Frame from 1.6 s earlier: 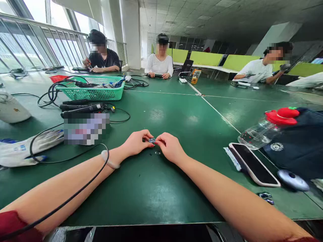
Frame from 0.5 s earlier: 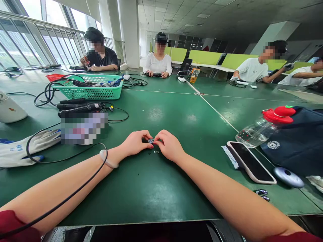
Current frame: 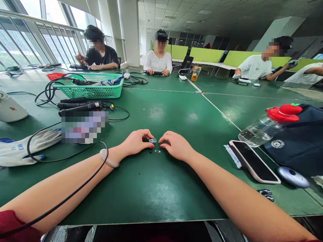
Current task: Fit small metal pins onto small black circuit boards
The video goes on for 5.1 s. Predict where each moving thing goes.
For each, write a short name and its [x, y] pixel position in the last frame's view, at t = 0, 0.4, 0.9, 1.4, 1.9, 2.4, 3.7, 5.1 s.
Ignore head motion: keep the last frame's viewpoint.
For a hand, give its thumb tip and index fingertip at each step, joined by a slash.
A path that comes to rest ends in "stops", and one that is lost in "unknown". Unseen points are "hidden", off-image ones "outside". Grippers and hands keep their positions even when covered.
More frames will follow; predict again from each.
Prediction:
left hand: [154, 146]/[152, 141] [154, 147]/[153, 141] [156, 149]/[153, 144] [155, 149]/[153, 144] [154, 142]/[152, 138] [154, 139]/[151, 135] [156, 139]/[152, 136] [156, 145]/[154, 139]
right hand: [161, 145]/[159, 144] [162, 145]/[163, 148] [156, 142]/[155, 145] [155, 142]/[156, 146] [156, 146]/[154, 144] [153, 150]/[151, 152] [158, 149]/[159, 152] [165, 144]/[164, 148]

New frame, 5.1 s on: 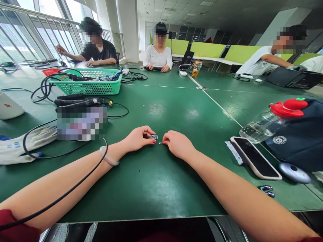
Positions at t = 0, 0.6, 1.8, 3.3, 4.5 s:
left hand: [156, 142]/[154, 136] [157, 145]/[154, 140] [156, 140]/[154, 134] [119, 122]/[118, 122] [149, 129]/[152, 127]
right hand: [165, 141]/[164, 145] [160, 137]/[158, 140] [159, 137]/[157, 134] [166, 133]/[163, 134] [165, 135]/[161, 126]

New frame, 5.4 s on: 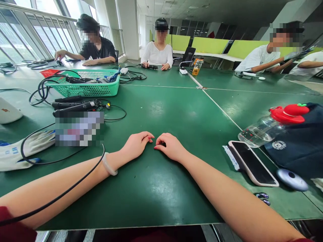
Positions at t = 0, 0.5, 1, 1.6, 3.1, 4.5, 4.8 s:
small black circuit board: hidden [155, 137] [157, 139] [153, 137] [155, 142] stops
left hand: [150, 136]/[154, 138] [153, 141]/[158, 133] [156, 143]/[162, 136] [154, 140]/[157, 136] [159, 147]/[155, 141] stops
right hand: [154, 147]/[157, 147] [161, 138]/[162, 137] [160, 140]/[160, 134] [164, 147]/[164, 147] [161, 140]/[158, 142] [157, 143]/[158, 144] [158, 143]/[160, 142]

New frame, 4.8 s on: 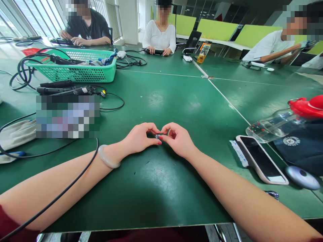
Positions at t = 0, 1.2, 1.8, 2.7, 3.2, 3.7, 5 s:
small black circuit board: [157, 136] [157, 131] [157, 130] [157, 130] [158, 131] [159, 133] hidden
left hand: [161, 142]/[158, 136] [162, 137]/[156, 132] [161, 135]/[156, 129] [160, 135]/[156, 129] [160, 136]/[157, 131] [161, 139]/[157, 134] [139, 121]/[143, 116]
right hand: [160, 137]/[162, 135] [163, 132]/[161, 132] [162, 138]/[163, 137] [161, 136]/[162, 139] [170, 135]/[167, 133] [167, 131]/[167, 134] [164, 129]/[160, 129]

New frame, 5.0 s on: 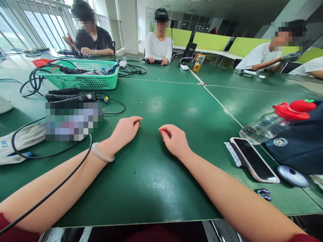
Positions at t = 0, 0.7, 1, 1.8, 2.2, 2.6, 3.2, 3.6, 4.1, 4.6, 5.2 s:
left hand: [139, 124]/[143, 120] [116, 114]/[119, 112] [123, 116]/[127, 115] [152, 128]/[156, 125] [147, 128]/[150, 128] [152, 128]/[154, 128] [153, 135]/[157, 127] [155, 138]/[160, 132] [153, 136]/[158, 131] [151, 131]/[151, 127] [153, 134]/[152, 126]
right hand: [162, 132]/[159, 132] [171, 129]/[165, 129] [166, 131]/[161, 132] [162, 135]/[157, 135] [153, 142]/[148, 136] [156, 142]/[153, 141] [161, 133]/[157, 133] [159, 134]/[157, 136] [156, 135]/[157, 137] [152, 140]/[152, 140] [158, 134]/[156, 136]

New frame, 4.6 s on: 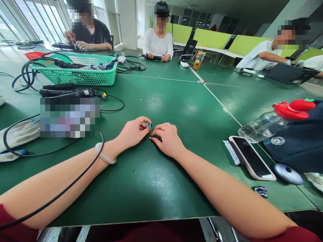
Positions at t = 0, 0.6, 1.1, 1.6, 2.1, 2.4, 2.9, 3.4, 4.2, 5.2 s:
small black circuit board: [148, 126] [150, 128] [152, 134] [147, 125] [145, 127] [145, 129] [149, 133] stops
left hand: [150, 130]/[150, 125] [153, 132]/[152, 125] [155, 139]/[155, 133] [150, 129]/[148, 125] [147, 130]/[145, 125] [147, 132]/[145, 127] [152, 137]/[150, 133] [152, 135]/[150, 131] [153, 136]/[147, 131] [155, 136]/[149, 131]
right hand: [151, 139]/[151, 138] [157, 133]/[155, 135] [157, 134]/[155, 135] [153, 137]/[152, 137] [147, 138]/[149, 138] [149, 136]/[151, 138] [153, 134]/[153, 135] [154, 134]/[153, 135] [157, 130]/[154, 129] [157, 133]/[153, 132]

